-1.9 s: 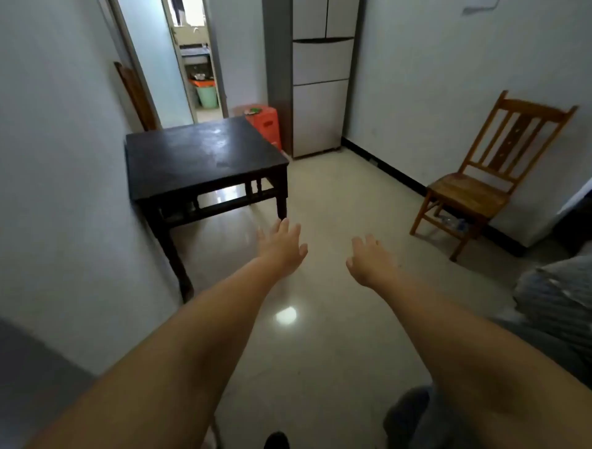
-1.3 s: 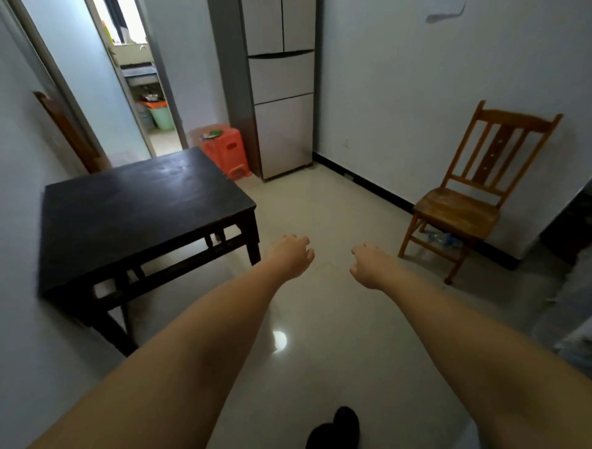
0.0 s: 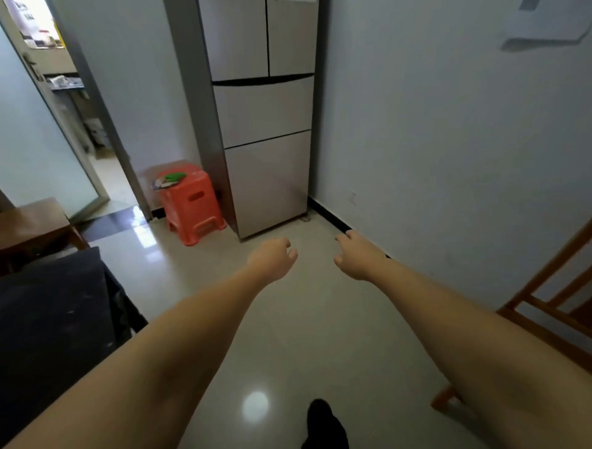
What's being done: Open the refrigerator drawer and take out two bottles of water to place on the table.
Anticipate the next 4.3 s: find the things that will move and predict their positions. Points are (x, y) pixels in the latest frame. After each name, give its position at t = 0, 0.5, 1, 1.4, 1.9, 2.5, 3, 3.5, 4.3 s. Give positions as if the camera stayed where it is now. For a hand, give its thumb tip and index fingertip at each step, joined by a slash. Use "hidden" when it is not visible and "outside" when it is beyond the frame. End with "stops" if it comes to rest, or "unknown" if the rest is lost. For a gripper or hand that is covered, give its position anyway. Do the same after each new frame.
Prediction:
middle refrigerator door: (265, 111) (265, 111) (265, 111) (265, 111) (265, 111) (274, 119) (292, 130) (331, 145) (348, 141)
left hand: (294, 247)/(287, 246) (267, 166)/(261, 171) (245, 123)/(241, 128) (232, 109)/(227, 112) (227, 94)/(216, 94) (235, 100)/(228, 101) (275, 89)/(275, 95) (329, 96)/(336, 85) (358, 91)/(363, 81)
right hand: (337, 253)/(339, 238) (296, 167)/(297, 161) (269, 126)/(270, 121) (253, 108)/(252, 101) (249, 94)/(246, 85) (260, 101)/(257, 88) (297, 91)/(296, 91) (338, 96)/(341, 89) (381, 94)/(381, 84)

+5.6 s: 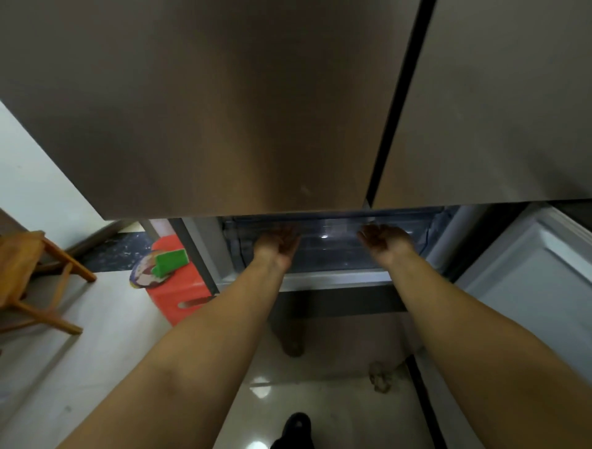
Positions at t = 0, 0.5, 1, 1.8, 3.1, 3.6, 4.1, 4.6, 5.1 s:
clear plastic refrigerator drawer: (333, 243) (350, 284) (358, 318) (360, 349) (323, 320) (323, 320) (323, 320) (323, 320) hidden
water bottle with red and white label: hidden (296, 326) (296, 326) (296, 326) (289, 312) (289, 298) (405, 384) outside hidden
water bottle with red and white label: hidden (339, 325) (339, 325) (339, 325) (329, 344) (393, 324) outside outside hidden
left hand: (282, 240)/(288, 226) (293, 311)/(295, 298) (296, 370)/(304, 367) (294, 409)/(304, 408) (312, 335)/(318, 298) (315, 287)/(321, 290) (450, 353)/(451, 387) outside unknown
right hand: (380, 230)/(371, 221) (400, 304)/(397, 290) (419, 351)/(411, 340) (436, 395)/(424, 402) (349, 314)/(369, 323) (435, 295)/(426, 302) outside outside unknown

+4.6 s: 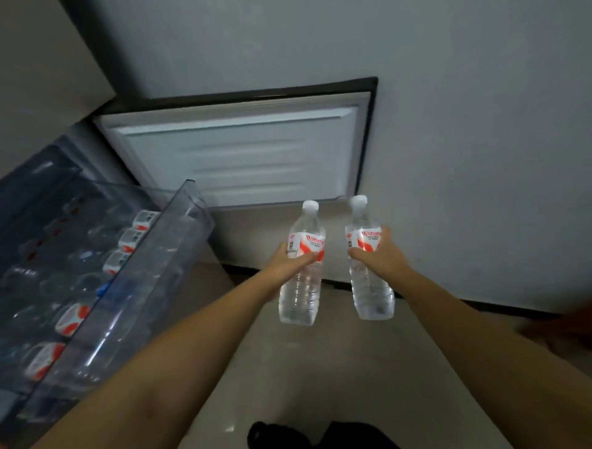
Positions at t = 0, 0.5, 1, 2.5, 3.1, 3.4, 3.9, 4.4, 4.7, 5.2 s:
water bottle with red and white label: (303, 265) (498, 288) outside hidden hidden hidden hidden hidden hidden hidden
water bottle with red and white label: (368, 261) (584, 346) outside hidden hidden hidden hidden hidden hidden hidden
left hand: (326, 253)/(314, 249) (533, 291)/(510, 274) outside unknown
right hand: (349, 250)/(372, 228) (575, 314)/outside outside unknown

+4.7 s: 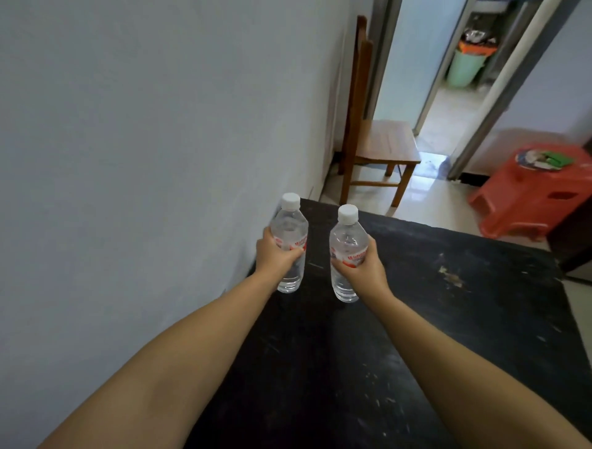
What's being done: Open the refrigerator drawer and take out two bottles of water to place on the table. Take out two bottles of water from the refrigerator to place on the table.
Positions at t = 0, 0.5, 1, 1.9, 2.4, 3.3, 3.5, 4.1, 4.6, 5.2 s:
water bottle with red and white label: (290, 245) (292, 218) (291, 217) (291, 217) (291, 217) hidden hidden hidden hidden hidden
water bottle with red and white label: (348, 256) (346, 227) (339, 227) (339, 227) (339, 227) hidden hidden hidden hidden hidden
left hand: (305, 248)/(278, 227) (303, 222)/(283, 203) (297, 240)/(271, 222) outside outside unknown
right hand: (332, 260)/(353, 232) (328, 229)/(355, 208) (342, 258)/(369, 236) (290, 447)/(288, 431) outside unknown

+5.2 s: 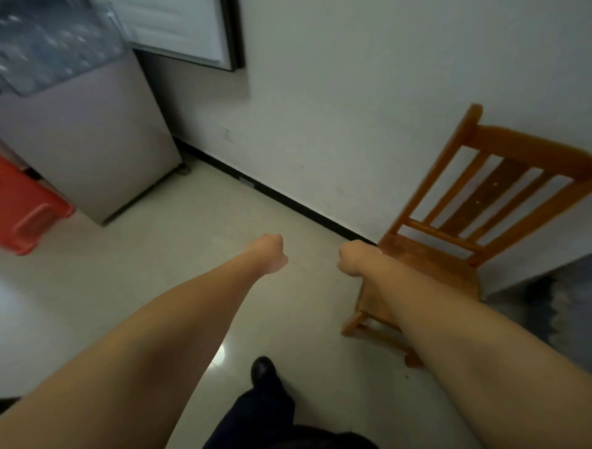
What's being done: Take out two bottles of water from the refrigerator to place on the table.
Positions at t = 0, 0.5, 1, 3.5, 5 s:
water bottle with red and white label: hidden hidden hidden (50, 17) outside
water bottle with red and white label: hidden hidden hidden (69, 14) outside
left hand: (281, 253)/(276, 245) (200, 153)/(196, 152) (149, 88)/(142, 90) (59, 16)/(40, 30) outside
right hand: (344, 259)/(343, 260) (252, 146)/(253, 150) (177, 76)/(184, 81) (66, 20)/(79, 28) outside

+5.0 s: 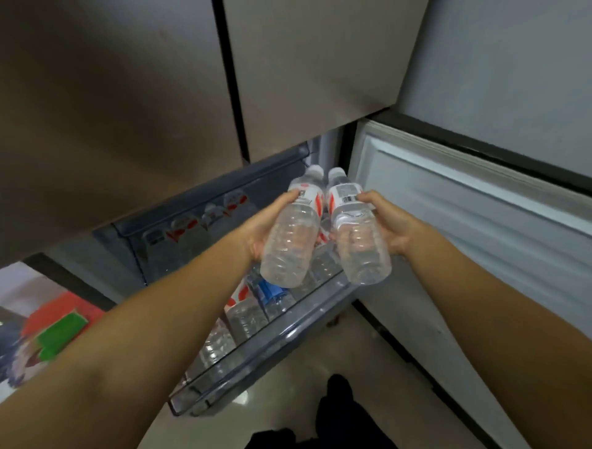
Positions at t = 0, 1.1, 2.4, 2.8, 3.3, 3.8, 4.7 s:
water bottle with red and white label: (295, 229) outside hidden hidden hidden hidden hidden
water bottle with red and white label: (356, 229) outside hidden hidden hidden hidden hidden
left hand: (303, 194)/(315, 221) outside unknown
right hand: (350, 196)/(336, 212) outside unknown

